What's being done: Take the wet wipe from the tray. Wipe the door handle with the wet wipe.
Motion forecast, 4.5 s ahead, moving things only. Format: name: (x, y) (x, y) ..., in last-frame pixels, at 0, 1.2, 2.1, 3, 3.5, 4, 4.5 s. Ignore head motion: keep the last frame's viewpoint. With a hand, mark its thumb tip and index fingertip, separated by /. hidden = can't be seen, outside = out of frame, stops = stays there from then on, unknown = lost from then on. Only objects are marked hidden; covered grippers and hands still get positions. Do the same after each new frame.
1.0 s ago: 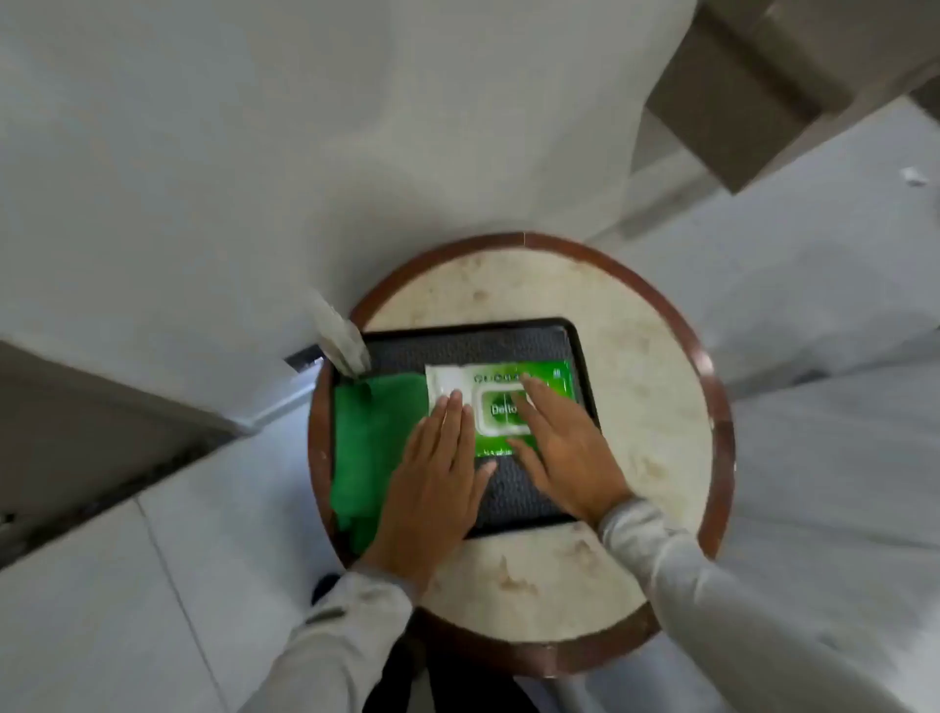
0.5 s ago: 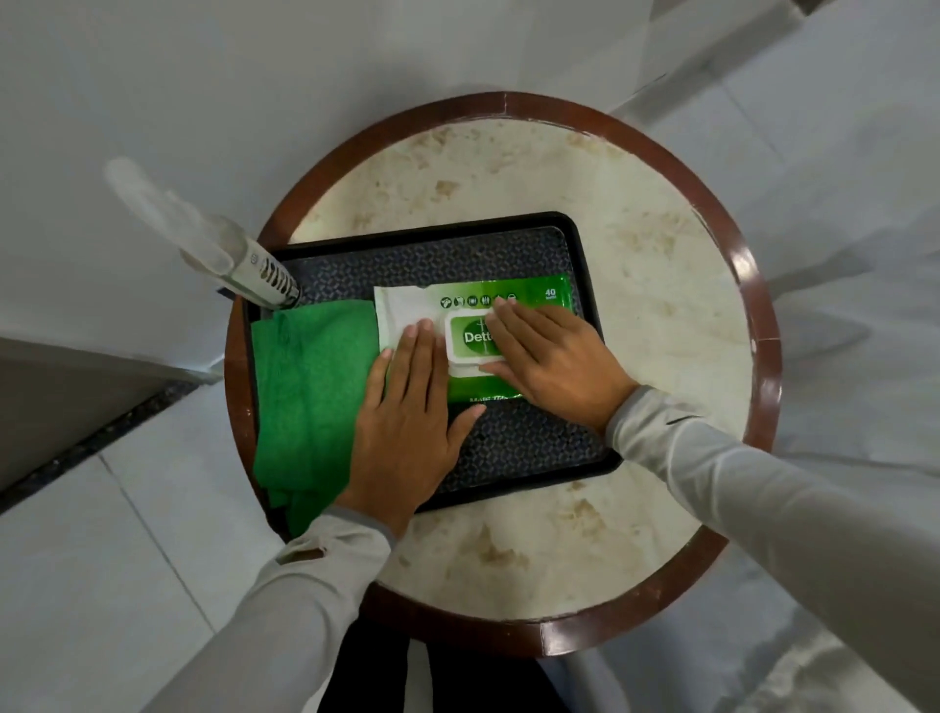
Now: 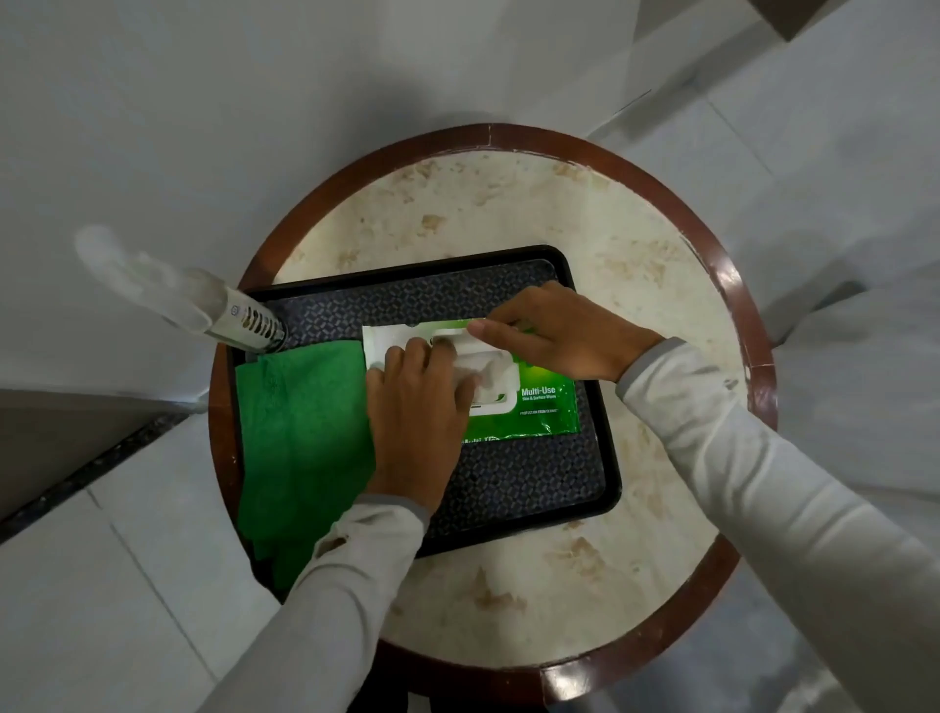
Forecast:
green and white Dettol wipes pack: (470, 382) (424, 380) stops

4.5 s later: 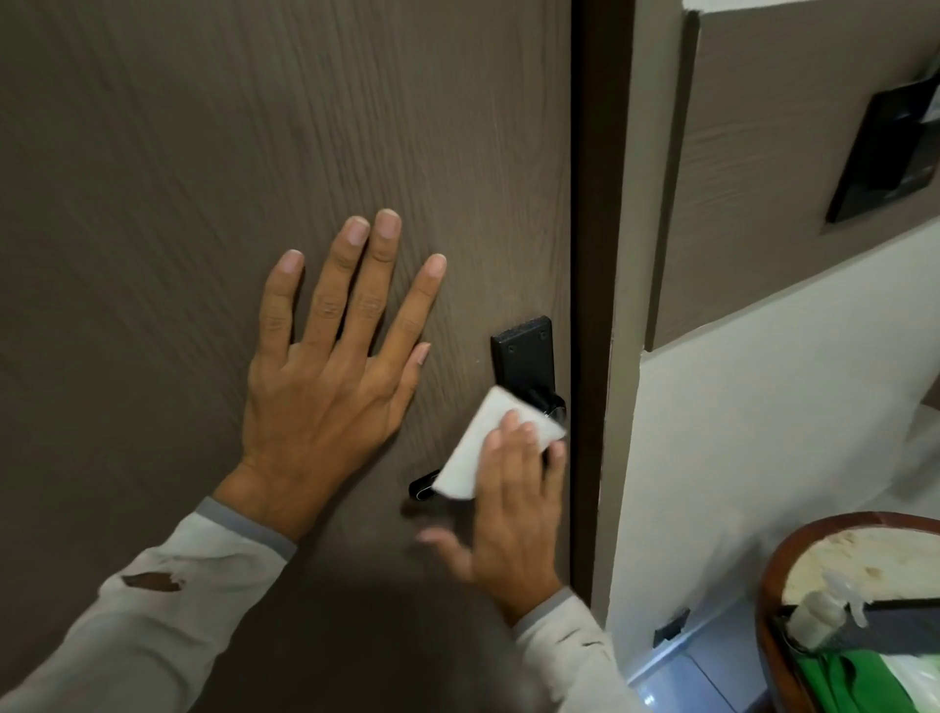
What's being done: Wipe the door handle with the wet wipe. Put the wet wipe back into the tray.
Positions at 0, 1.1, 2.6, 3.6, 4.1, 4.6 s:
white wet wipe: (493, 441) (537, 425) (557, 445) (470, 429) (719, 537) outside
left hand: (412, 328)/(415, 248) (406, 339)/(414, 259) (403, 338)/(410, 261) (399, 331)/(406, 262) (665, 480)/(612, 456) outside
right hand: (426, 504)/(509, 412) (457, 485)/(559, 394) (491, 504)/(571, 440) (428, 496)/(421, 461) (728, 493)/(689, 484) outside

